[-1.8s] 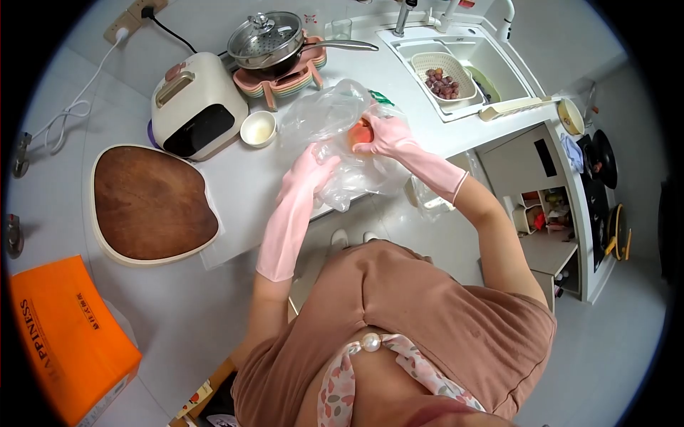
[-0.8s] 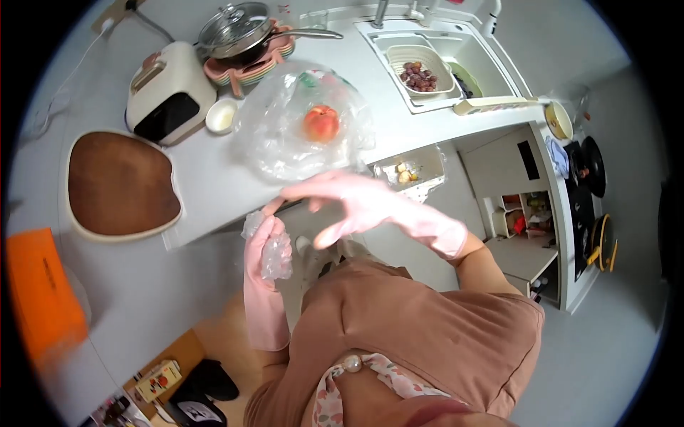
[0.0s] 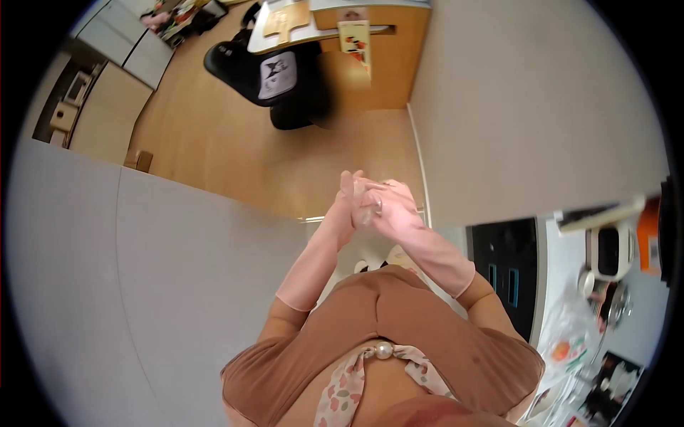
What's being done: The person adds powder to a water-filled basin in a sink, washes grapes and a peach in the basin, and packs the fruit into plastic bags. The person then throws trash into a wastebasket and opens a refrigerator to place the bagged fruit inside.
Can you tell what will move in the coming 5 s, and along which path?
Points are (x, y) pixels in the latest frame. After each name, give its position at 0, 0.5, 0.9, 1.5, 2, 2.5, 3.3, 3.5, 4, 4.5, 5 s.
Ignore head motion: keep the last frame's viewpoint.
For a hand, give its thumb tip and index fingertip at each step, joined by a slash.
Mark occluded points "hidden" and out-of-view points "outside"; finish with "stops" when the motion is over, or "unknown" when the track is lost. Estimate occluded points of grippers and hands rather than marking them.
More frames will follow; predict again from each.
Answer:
small crumpled clear plastic bag: (366, 203) (276, 91) (186, 107) (149, 96) (154, 71) (179, 35) (245, 41) (251, 48) (234, 31) hidden hidden
left hand: (342, 170)/(367, 176) (249, 80)/(271, 77) (165, 116)/(181, 105) (136, 99)/(145, 97) (148, 71)/(149, 70) (176, 33)/(181, 32) (186, 49)/(187, 55) (189, 56)/(189, 62) (182, 53)/(182, 59) (163, 42)/(167, 44) (151, 16)/(154, 16)
right hand: (373, 212)/(366, 204) (279, 83)/(274, 80) (187, 96)/(182, 97) (148, 91)/(148, 90) (151, 59)/(150, 54) (179, 34)/(181, 33) (244, 40)/(244, 41) (247, 47)/(249, 49) (233, 31)/(239, 31) (187, 6)/(189, 6) (147, 11)/(143, 17)

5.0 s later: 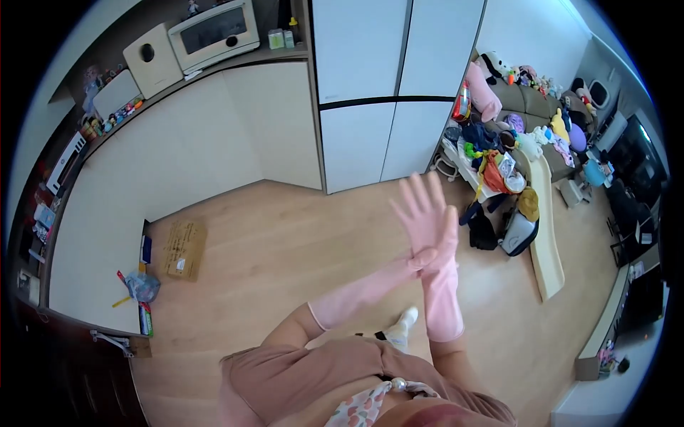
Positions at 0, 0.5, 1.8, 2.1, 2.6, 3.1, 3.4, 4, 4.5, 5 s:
white upper-right refrigerator door: (438, 45) (438, 45) (482, 44) (506, 48) (505, 48) (505, 48) (505, 48) (498, 46) (470, 41) (444, 46)
clear plastic bag of red fruit: hidden hidden outside outside outside outside outside outside (404, 44) (420, 103)
left hand: (429, 250)/(444, 236) (427, 145)/(431, 151) (415, 68)/(409, 70) (444, 16)/(433, 9) outside outside outside outside (417, 36)/(409, 33) (437, 89)/(429, 87)
right hand: (461, 212)/(427, 177) (444, 88)/(425, 93) (456, 115)/(451, 114) (494, 133)/(489, 132) (501, 127)/(497, 127) (496, 118)/(492, 119) (496, 120)/(491, 122) (488, 137)/(487, 142) (460, 128)/(461, 134) (410, 88)/(404, 95)

